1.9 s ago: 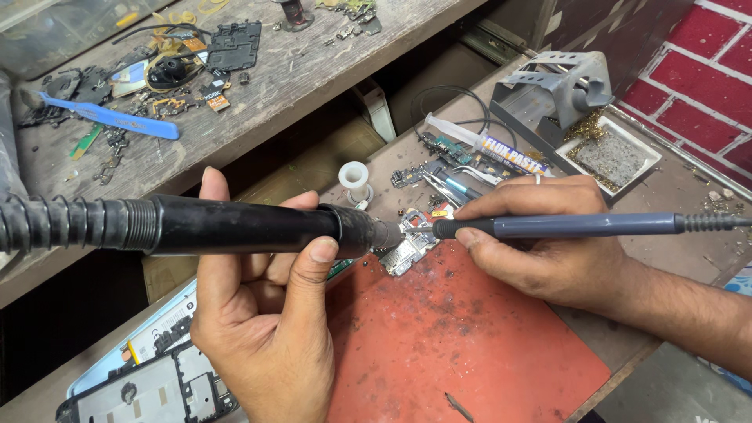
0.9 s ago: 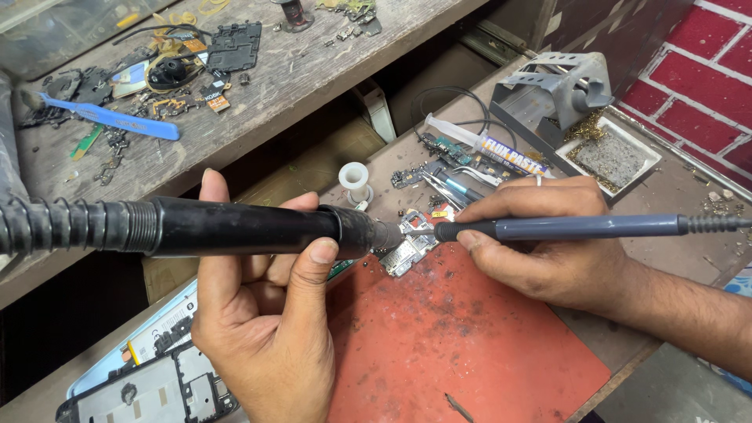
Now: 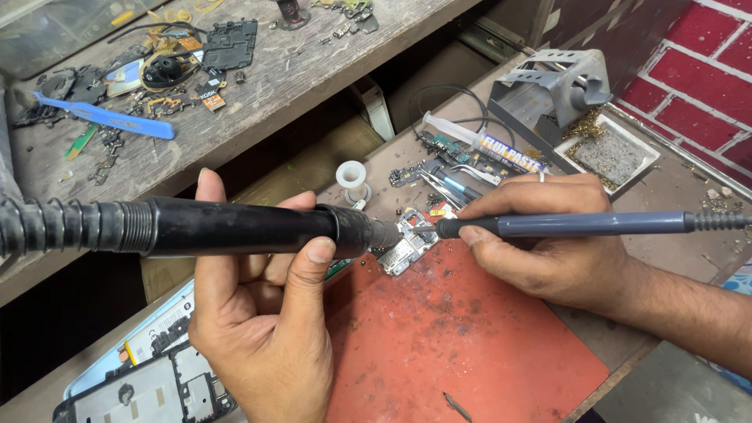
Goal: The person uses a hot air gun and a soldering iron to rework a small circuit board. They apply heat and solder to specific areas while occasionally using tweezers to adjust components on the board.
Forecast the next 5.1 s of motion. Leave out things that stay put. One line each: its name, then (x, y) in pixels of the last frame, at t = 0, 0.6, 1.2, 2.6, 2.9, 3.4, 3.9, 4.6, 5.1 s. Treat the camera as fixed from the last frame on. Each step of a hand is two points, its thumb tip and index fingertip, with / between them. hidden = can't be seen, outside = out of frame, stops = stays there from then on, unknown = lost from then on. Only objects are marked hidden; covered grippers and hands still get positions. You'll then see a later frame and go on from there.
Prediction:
black hot air gun: (233, 228) (234, 221) (231, 221) (303, 150) (425, 59) outside outside (357, 103) (302, 158)
blue-grey soldering iron: (566, 224) (582, 218) (581, 220) outside outside outside outside (744, 74) (744, 74)
left hand: (321, 239)/(207, 181) (329, 231)/(214, 174) (327, 232)/(208, 173) (402, 165)/(257, 78) (540, 92)/outside (654, 20)/outside (649, 10)/outside (465, 128)/(332, 31) (406, 172)/(274, 98)
right hand: (474, 237)/(467, 218) (483, 230)/(476, 210) (482, 232)/(475, 212) outside/(746, 80) outside outside (728, 53)/outside (575, 172)/(571, 161) (517, 161)/(522, 152)

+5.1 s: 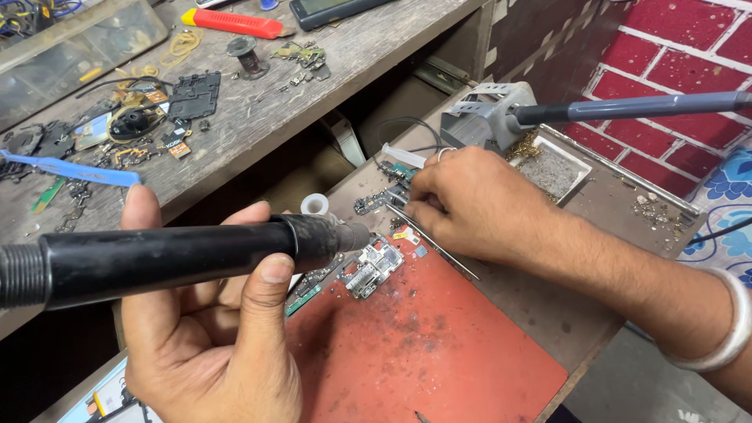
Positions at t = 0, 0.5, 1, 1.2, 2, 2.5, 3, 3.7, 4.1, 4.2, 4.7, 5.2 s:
black hot air gun: (170, 256) (152, 278) (167, 276) (151, 286) (135, 316) (134, 319) (139, 321) (143, 320) (142, 320) (143, 321) (146, 322) (153, 322)
silver metal tweezers: (418, 232) (418, 232) (427, 201) (421, 207) (393, 232) (392, 244) (392, 245) (392, 246) (394, 250) (396, 252) (400, 265) (409, 240)
small silver-shielded circuit board: (374, 269) (374, 269) (374, 269) (374, 269) (374, 269) (374, 269) (374, 269) (374, 269) (373, 278) (373, 282) (374, 296) (372, 300)
left hand: (281, 252)/(140, 201) (266, 266)/(121, 221) (275, 273)/(138, 225) (271, 274)/(121, 227) (244, 304)/(103, 262) (245, 305)/(108, 267) (246, 306)/(110, 268) (248, 306)/(109, 269) (247, 307)/(109, 268) (247, 308)/(109, 269) (250, 308)/(113, 270) (258, 310)/(123, 270)
right hand: (415, 212)/(421, 202) (444, 176)/(442, 176) (445, 209)/(453, 202) (450, 199)/(461, 193) (410, 228)/(395, 225) (407, 236)/(395, 238) (408, 235)/(396, 239) (413, 236)/(399, 240) (416, 240)/(401, 245) (420, 243)/(403, 249) (433, 248)/(406, 256) (426, 237)/(414, 236)

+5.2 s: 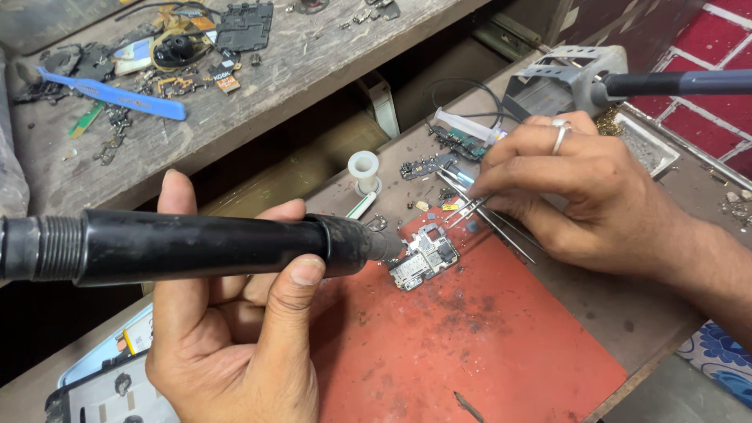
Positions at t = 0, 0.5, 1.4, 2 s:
black hot air gun: (202, 246) (167, 245) (118, 245) (126, 249)
silver metal tweezers: (474, 206) (453, 218) (408, 232) (408, 234)
left hand: (310, 252)/(175, 186) (290, 248)/(141, 182) (249, 253)/(105, 186) (254, 257)/(111, 193)
right hand: (499, 204)/(486, 201) (470, 227)/(459, 212) (422, 238)/(413, 226) (426, 236)/(416, 229)

